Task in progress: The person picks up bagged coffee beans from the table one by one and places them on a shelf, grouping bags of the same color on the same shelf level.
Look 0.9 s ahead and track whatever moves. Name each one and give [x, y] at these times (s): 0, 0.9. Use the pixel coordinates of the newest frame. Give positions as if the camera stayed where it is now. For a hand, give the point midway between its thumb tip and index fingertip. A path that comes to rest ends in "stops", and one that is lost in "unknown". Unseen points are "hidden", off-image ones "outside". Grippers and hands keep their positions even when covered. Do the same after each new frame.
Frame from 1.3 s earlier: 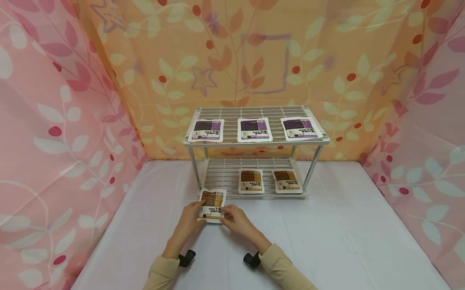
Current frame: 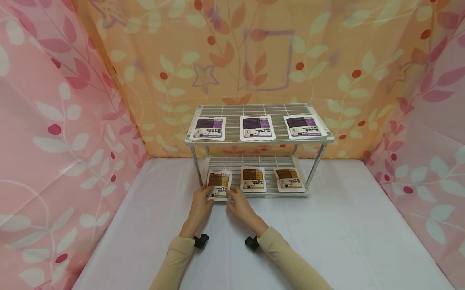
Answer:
left hand: [211, 194] [220, 186]

